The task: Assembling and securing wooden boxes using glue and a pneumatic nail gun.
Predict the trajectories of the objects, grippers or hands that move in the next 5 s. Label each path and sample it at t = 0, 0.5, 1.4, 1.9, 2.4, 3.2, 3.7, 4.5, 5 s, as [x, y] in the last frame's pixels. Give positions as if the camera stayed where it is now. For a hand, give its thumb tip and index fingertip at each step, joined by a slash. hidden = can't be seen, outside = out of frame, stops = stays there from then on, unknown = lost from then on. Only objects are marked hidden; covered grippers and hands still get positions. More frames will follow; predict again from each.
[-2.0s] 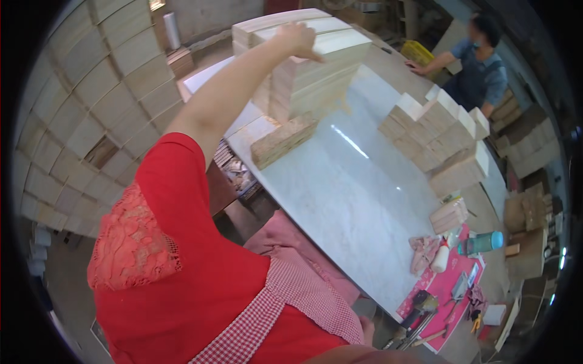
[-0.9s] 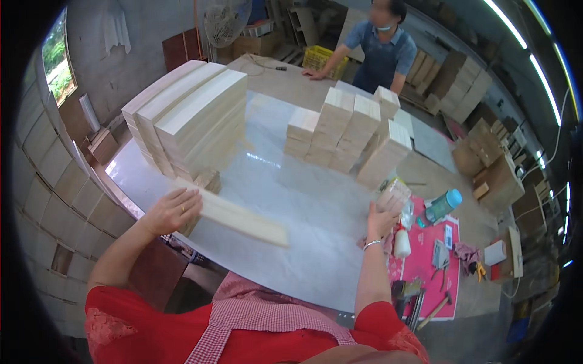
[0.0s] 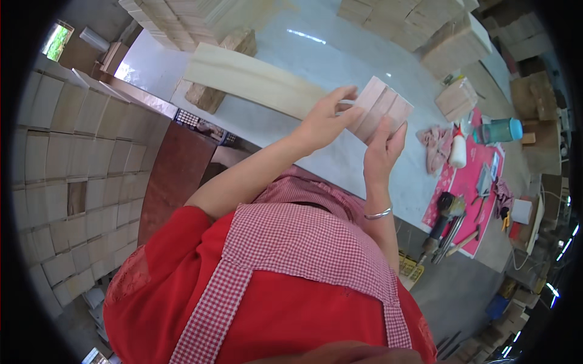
long pale wooden board: [261, 81] [259, 86] [286, 101] [287, 101] [286, 101] [289, 101] [287, 101] [280, 93] [282, 100]
small wooden end panel: [378, 111] [378, 159] [349, 131] [347, 131] [346, 133] [353, 139] [348, 145] [341, 152] [336, 153]
pneumatic nail gun: [445, 217] [445, 217] [445, 217] [445, 217] [445, 217] [445, 217] [445, 217] [461, 208] [411, 171]
left hand: [359, 110]/[357, 91] [325, 126]/[341, 93] [340, 150]/[363, 107] [338, 149]/[360, 108] [335, 150]/[358, 109] [333, 152]/[355, 109] [338, 149]/[360, 107] [351, 148]/[368, 109] [351, 150]/[364, 111]
right hand: [383, 115]/[385, 112] [368, 158]/[370, 152] [326, 137]/[356, 116] [326, 137]/[355, 116] [324, 140]/[355, 117] [433, 143]/[444, 140] [446, 164]/[459, 163] [449, 217]/[461, 221] [422, 196]/[433, 169]

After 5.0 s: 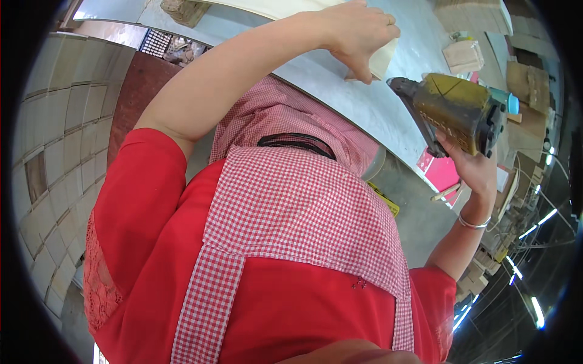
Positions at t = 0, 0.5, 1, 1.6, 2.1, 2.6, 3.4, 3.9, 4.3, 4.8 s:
long pale wooden board: [291, 6] [293, 9] [284, 7] [286, 9] [296, 8] [328, 33] [310, 34] [302, 26] [330, 22] [334, 24]
small wooden end panel: [352, 75] [351, 75] hidden hidden [393, 21] hidden hidden [201, 14] [264, 8] [278, 11]
small wooden end panel: [463, 57] [463, 57] [463, 57] [463, 57] [463, 57] [463, 57] [461, 62] [400, 102] [387, 78] [389, 80]
pneumatic nail gun: [451, 111] [445, 94] [459, 61] [458, 57] [460, 153] [452, 153] [449, 165] stops
left hand: [368, 74]/[386, 37] [370, 75]/[385, 38] [363, 78]/[379, 37] [361, 81]/[378, 36] [326, 0]/outside [301, 19]/[302, 18] [314, 110]/[314, 94] [358, 89]/[380, 53] [380, 94]/[412, 59] [383, 97]/[411, 61]
right hand: [439, 138]/[451, 114] [435, 124]/[449, 104] [448, 96]/[454, 77] [445, 90]/[450, 73] [443, 166]/[461, 159] [448, 132]/[462, 136] [444, 65]/[451, 75] [384, 101]/[401, 94] [365, 84]/[396, 70] [363, 84]/[395, 70]

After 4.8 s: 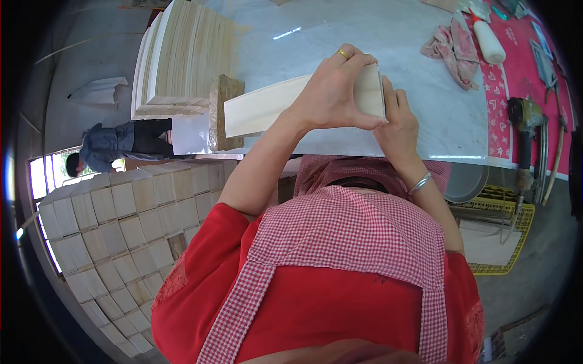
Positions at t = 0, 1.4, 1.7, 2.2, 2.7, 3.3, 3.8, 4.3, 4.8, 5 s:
long pale wooden board: [296, 98] [296, 101] [297, 99] [296, 98] [298, 98] [299, 99] [303, 100] [306, 93] [305, 86] [306, 86]
small wooden end panel: [233, 143] [235, 143] [236, 144] [237, 143] [240, 142] [240, 142] [236, 144] [248, 137] [253, 130] [253, 130]
small wooden end panel: [383, 94] [382, 94] [384, 95] [384, 95] [384, 94] [386, 94] [385, 102] [384, 110] [383, 117] [381, 117]
pneumatic nail gun: [525, 129] [525, 129] [525, 129] [525, 129] [525, 129] [525, 129] [525, 129] [531, 120] [533, 105] [491, 99]
left hand: [376, 119]/[372, 63] [376, 116]/[369, 62] [375, 117]/[371, 61] [376, 120]/[369, 62] [378, 121]/[371, 62] [377, 118]/[373, 63] [383, 115]/[376, 61] [393, 109]/[382, 58] [397, 106]/[387, 53] [395, 107]/[388, 54]
right hand: [377, 111]/[386, 77] [385, 138]/[392, 102] [382, 126]/[388, 112] [380, 126]/[389, 102] [376, 115]/[386, 102] [364, 135]/[383, 76] [416, 141]/[421, 109] [523, 131]/[541, 125] [528, 135]/[535, 126] [491, 129]/[499, 100]

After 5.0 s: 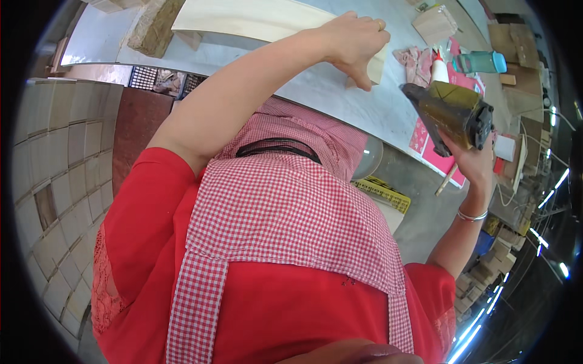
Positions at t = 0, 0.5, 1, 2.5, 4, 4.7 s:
long pale wooden board: [282, 19] [281, 22] [277, 23] [291, 48] [313, 62] [322, 64]
small wooden end panel: [189, 39] [188, 40] [189, 39] outside [245, 25] [244, 22]
small wooden end panel: [351, 82] [349, 82] [350, 82] [430, 43] [392, 88] [392, 84]
pneumatic nail gun: [452, 114] [439, 97] [443, 89] [443, 133] [433, 135] [433, 135]
white glue bottle with red nozzle: [439, 70] [439, 70] [439, 70] [439, 70] [321, 31] [315, 12]
left hand: [362, 80]/[380, 40] [366, 81]/[374, 46] [363, 80]/[376, 41] [319, 67]/[332, 60] [329, 88]/[330, 56] [332, 89]/[332, 54]
right hand: [443, 130]/[452, 116] [428, 123]/[439, 96] [433, 110]/[441, 90] [436, 148]/[453, 136] [331, 33]/[353, 17] [320, 22]/outside

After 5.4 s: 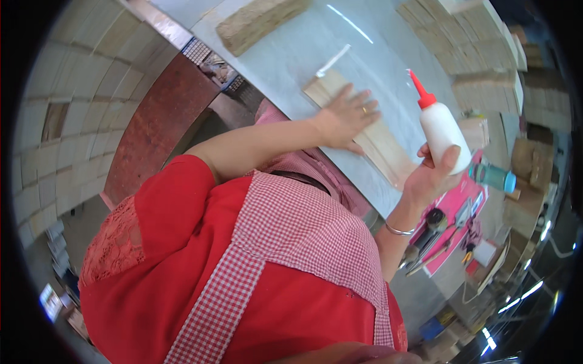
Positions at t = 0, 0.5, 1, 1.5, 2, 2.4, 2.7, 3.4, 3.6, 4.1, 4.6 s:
long pale wooden board: [364, 132] [354, 106] stops
small wooden end panel: [331, 69] [317, 40] stops
small wooden end panel: [409, 177] [412, 165] stops
white glue bottle with red nozzle: [443, 135] [443, 228] [445, 219] [454, 210] [456, 184] [454, 179] stops
long pale wooden board: hidden hidden hidden hidden hidden hidden hidden [400, 53] [415, 80] [379, 120] [399, 129]
left hand: [361, 150]/[376, 117] [339, 118]/[362, 87] [335, 119]/[359, 87] [337, 119]/[362, 86] [344, 115]/[375, 86] unknown
right hand: [455, 146]/[453, 137] [448, 235]/[456, 225] [440, 218]/[455, 216] [447, 208]/[460, 208] [452, 180]/[456, 190] [456, 184]/[458, 191] [450, 212]/[461, 215] [458, 147]/[445, 125] [457, 163]/[449, 149] [416, 170]/[424, 169] [511, 198]/[518, 196]

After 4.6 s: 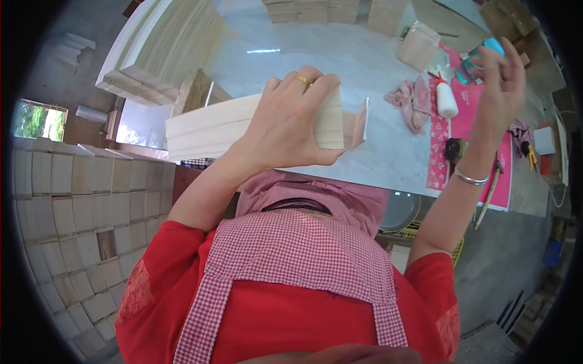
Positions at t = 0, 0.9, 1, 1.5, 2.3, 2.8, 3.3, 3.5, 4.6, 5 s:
small wooden end panel: [360, 124] [348, 125] [349, 125] [347, 127] [352, 127] [348, 127] [346, 124] [343, 124] hidden hidden
long pale wooden board: [252, 123] [267, 112] [270, 110] [276, 110] [280, 109] [282, 109] [282, 108] [279, 108] [274, 112] [270, 108]
left hand: [335, 147]/[340, 87] [333, 147]/[346, 97] [336, 144]/[348, 95] [336, 146]/[350, 98] [336, 144]/[346, 97] [335, 147]/[345, 96] [334, 146]/[343, 96] [329, 141]/[342, 94] [339, 143]/[345, 95] [348, 143]/[353, 94]
right hand: [478, 53]/[485, 43] [334, 155]/[347, 107] [335, 155]/[346, 107] [335, 154]/[347, 108] [326, 174]/[352, 123] [336, 153]/[347, 137] [332, 155]/[345, 139] [330, 155]/[353, 130] [382, 166]/[409, 137] [456, 174]/[472, 167]

